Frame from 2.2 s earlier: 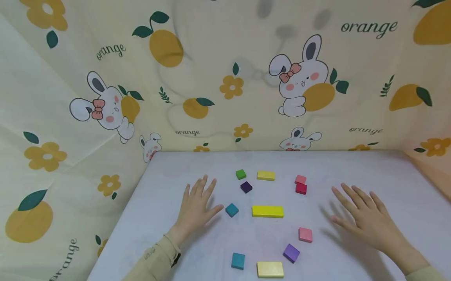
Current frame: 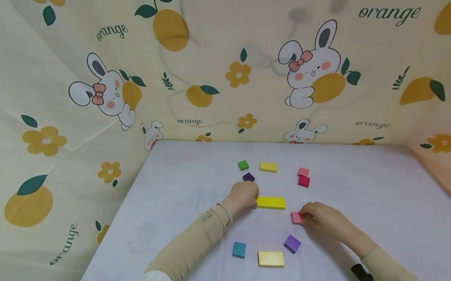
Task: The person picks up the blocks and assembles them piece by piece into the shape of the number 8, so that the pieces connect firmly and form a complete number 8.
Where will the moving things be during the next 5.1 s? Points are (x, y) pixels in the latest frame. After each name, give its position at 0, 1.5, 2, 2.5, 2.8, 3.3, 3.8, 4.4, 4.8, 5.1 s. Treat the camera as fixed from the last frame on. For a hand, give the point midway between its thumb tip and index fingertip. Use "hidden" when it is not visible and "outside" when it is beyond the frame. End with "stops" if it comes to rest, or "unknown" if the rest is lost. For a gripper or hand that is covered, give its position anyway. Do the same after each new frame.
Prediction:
red square block: (304, 181) (304, 181) (304, 181) (303, 182) (301, 185) (292, 188) (288, 192) stops
right hand: (306, 219) (306, 198) (312, 181) (311, 183) (309, 185) (301, 189) (297, 192) stops

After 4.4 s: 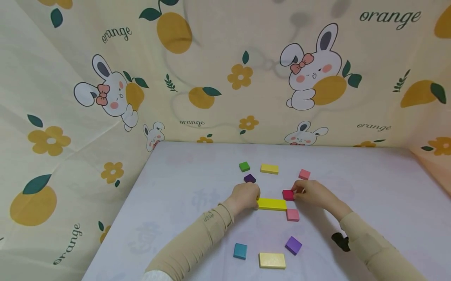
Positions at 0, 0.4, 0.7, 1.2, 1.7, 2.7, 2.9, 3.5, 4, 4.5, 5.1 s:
left hand: (261, 204) (261, 204) (261, 203) (260, 204) (259, 203) (260, 204) (258, 203) (242, 195) (237, 198) (238, 200) (241, 199)

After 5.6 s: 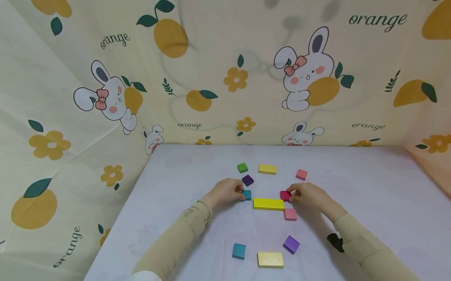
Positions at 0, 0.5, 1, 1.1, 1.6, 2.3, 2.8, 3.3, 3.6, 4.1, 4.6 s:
teal square block: (239, 251) (239, 251) (239, 251) (239, 251) (239, 251) (239, 251) (239, 251) (241, 243) (241, 231) (248, 215) (249, 213)
left hand: (248, 196) (250, 194) (251, 193) (251, 193) (253, 196) (245, 234) (240, 248) (242, 242) (241, 232) (248, 218) (250, 213)

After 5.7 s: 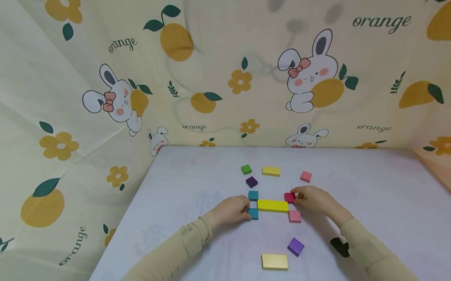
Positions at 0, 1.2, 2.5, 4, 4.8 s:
light purple square block: (296, 247) (296, 247) (294, 243) (291, 228) (291, 229)
left hand: (254, 215) (253, 215) (253, 214) (254, 213) (252, 198)
right hand: (297, 199) (303, 209) (296, 243) (295, 230) (296, 229)

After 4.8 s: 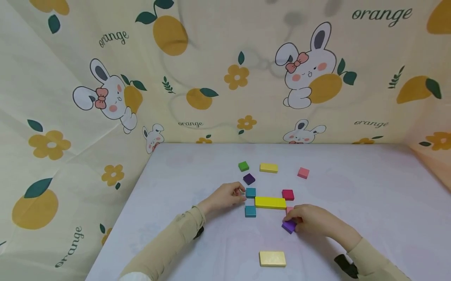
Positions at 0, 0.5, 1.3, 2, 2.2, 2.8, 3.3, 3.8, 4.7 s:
dark purple square block: (249, 179) (250, 179) (249, 179) (244, 183) (240, 186) (236, 195) (233, 207) (234, 212) (236, 221)
left hand: (250, 195) (253, 178) (253, 180) (247, 184) (243, 186) (239, 195) (237, 207) (237, 213) (238, 222)

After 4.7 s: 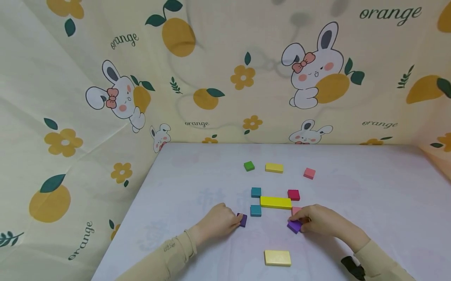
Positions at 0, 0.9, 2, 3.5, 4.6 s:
dark purple square block: (242, 220) (258, 227) (264, 225) stops
pale yellow rectangular block: (278, 258) (278, 258) (278, 258) (278, 237) (279, 232)
left hand: (244, 221) (260, 229) (267, 224) stops
right hand: (299, 227) (299, 226) (291, 239) (284, 242) (287, 237)

